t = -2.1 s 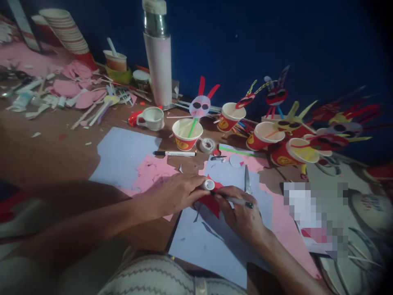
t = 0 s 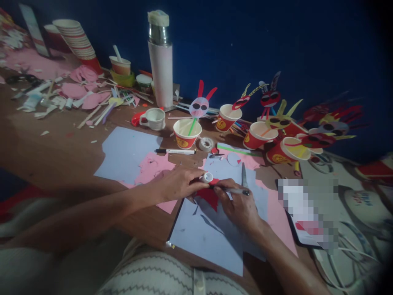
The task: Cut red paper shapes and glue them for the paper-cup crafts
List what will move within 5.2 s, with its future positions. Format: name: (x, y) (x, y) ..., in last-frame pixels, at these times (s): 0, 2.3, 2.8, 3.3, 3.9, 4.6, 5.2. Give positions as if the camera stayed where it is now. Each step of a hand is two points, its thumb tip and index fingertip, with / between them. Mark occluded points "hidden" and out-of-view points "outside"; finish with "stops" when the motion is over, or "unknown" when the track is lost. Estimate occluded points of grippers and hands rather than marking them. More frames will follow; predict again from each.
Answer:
red paper piece: (209, 194) hidden (208, 185) (209, 188) (211, 192) (212, 185) (214, 185)
pen with black grip: (231, 190) (199, 160) (204, 156) (220, 161) (233, 185) (223, 207) (219, 217)
white glue stick: (208, 178) hidden (205, 186) (206, 182) (206, 177) stops
right hand: (217, 187)/(214, 188) (191, 162)/(198, 172) (198, 160)/(198, 167) (211, 164)/(211, 170) (220, 184)/(217, 185) (208, 198)/(208, 199) (207, 201)/(206, 204)

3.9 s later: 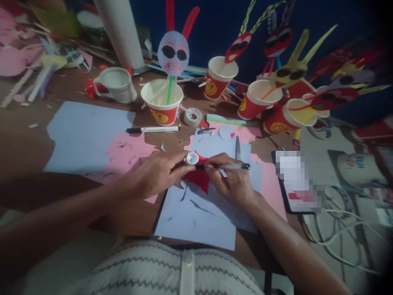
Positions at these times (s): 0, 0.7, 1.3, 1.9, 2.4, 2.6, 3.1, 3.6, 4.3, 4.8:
red paper piece: (199, 175) (199, 167) (203, 167) (203, 167) (200, 172) (200, 174) (201, 176) (201, 174) stops
pen with black grip: (225, 166) (213, 194) (208, 206) (208, 204) (223, 186) (225, 179) (223, 149) (188, 128) (254, 145) (239, 171)
white glue stick: (192, 159) (192, 158) (192, 159) (192, 159) (192, 160) (193, 161) (193, 161) (193, 162) (179, 151) (169, 139)
left hand: (192, 168)/(189, 167) (192, 167)/(187, 166) (191, 166)/(186, 166) (192, 166)/(187, 165) (192, 168)/(186, 168) (193, 168)/(187, 171) (191, 168)/(189, 167) (190, 167)/(186, 170) (179, 156)/(182, 156) (170, 144)/(173, 140)
right hand: (208, 166)/(205, 168) (194, 185)/(194, 185) (192, 189)/(192, 191) (192, 188)/(192, 190) (206, 181)/(204, 181) (208, 175)/(206, 176) (206, 152)/(204, 158) (180, 139)/(181, 146) (245, 143)/(239, 148) (232, 168)/(226, 162)

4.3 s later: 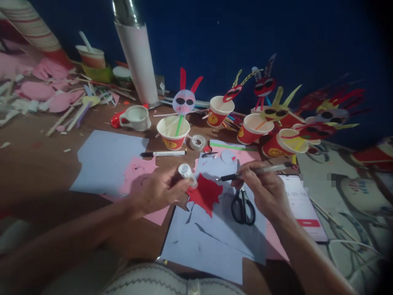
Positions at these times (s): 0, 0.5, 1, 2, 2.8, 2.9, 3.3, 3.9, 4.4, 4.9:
pen with black grip: (252, 172) (241, 195) (236, 198) (235, 199) (235, 190) (237, 191) (235, 190) (232, 188) (232, 192) (228, 202)
white glue stick: (187, 175) (179, 167) (179, 167) (180, 167) (185, 175) (186, 175) (185, 175) (186, 181) (187, 178) (187, 178)
left hand: (187, 179)/(189, 179) (179, 168)/(182, 164) unknown
right hand: (244, 170)/(239, 174) (235, 192)/(229, 186) (232, 200)/(225, 190) (229, 207)/(228, 193) (238, 200)/(233, 196) (238, 200)/(236, 193) (237, 198)/(235, 185) (235, 196)/(232, 184) (237, 200)/(226, 189) (233, 208)/(216, 196)

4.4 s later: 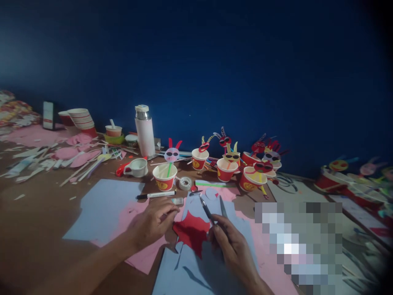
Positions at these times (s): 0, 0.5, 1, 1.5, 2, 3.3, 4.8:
pen with black grip: (212, 220) (208, 228) (229, 213) (225, 214) (212, 226) (215, 211) (216, 217)
clear and black pen cap: (195, 193) (195, 193) (198, 191) (199, 195) (187, 210) (200, 196) (198, 187)
left hand: (175, 211)/(179, 214) (191, 229)/(195, 226) (194, 196)/(198, 197) (193, 197)/(198, 198) (181, 207)/(186, 210) (176, 198)/(177, 192) (190, 227)/(185, 231)
right hand: (215, 225)/(209, 219) (210, 230)/(200, 226) (228, 215)/(225, 216) (228, 219)/(221, 218) (217, 230)/(210, 227) (219, 218)/(216, 214) (213, 237)/(209, 232)

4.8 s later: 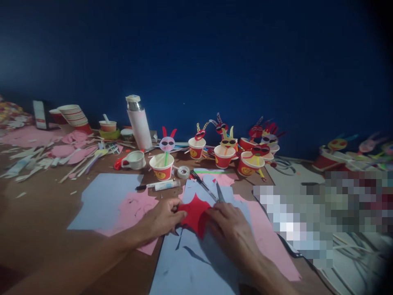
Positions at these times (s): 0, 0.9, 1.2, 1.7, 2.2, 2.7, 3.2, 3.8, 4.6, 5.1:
red paper piece: (195, 215) (193, 182) (203, 179) (215, 199) (198, 183) (169, 161) (195, 167) (204, 178) (201, 178) (200, 179)
black-handled scissors: (220, 197) (237, 198) (237, 199) (243, 200) (237, 198) (203, 222) (209, 212) stops
left hand: (188, 211)/(184, 215) (184, 193)/(183, 194) (195, 194)/(189, 196) (212, 216)/(213, 218) (193, 199)/(191, 201) (170, 176)/(167, 177) (195, 180)/(191, 185) (203, 190)/(202, 194) (201, 192)/(202, 200) (200, 192)/(202, 198)
right hand: (211, 219)/(207, 214) (241, 204)/(234, 195) (240, 215)/(227, 196) (226, 210)/(228, 198) (226, 211)/(226, 201) (202, 250)/(202, 234) (209, 240)/(203, 225) (210, 236)/(206, 232) (212, 235)/(202, 229) (212, 234)/(205, 232)

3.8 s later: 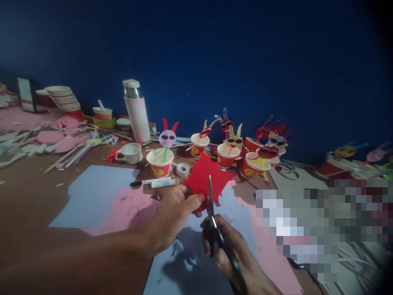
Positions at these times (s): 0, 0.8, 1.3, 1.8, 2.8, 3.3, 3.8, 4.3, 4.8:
red paper piece: (208, 179) (203, 180) (202, 181) (200, 182) (202, 183) (203, 183) (203, 185) (204, 186) (206, 188)
left hand: (207, 194)/(205, 198) (204, 196)/(206, 207) (203, 197)/(205, 204) (200, 196)/(200, 203) (203, 198)/(203, 205) (202, 199)/(201, 207) (202, 201)/(201, 209) (199, 202)/(194, 206) (197, 205)/(192, 209)
right hand: (215, 253)/(207, 243) (216, 250)/(202, 238) (216, 248)/(206, 241) (220, 243)/(203, 240) (221, 242)/(205, 240) (218, 244)/(205, 239) (220, 244)/(205, 240) (221, 246)/(206, 241) (216, 250)/(208, 242)

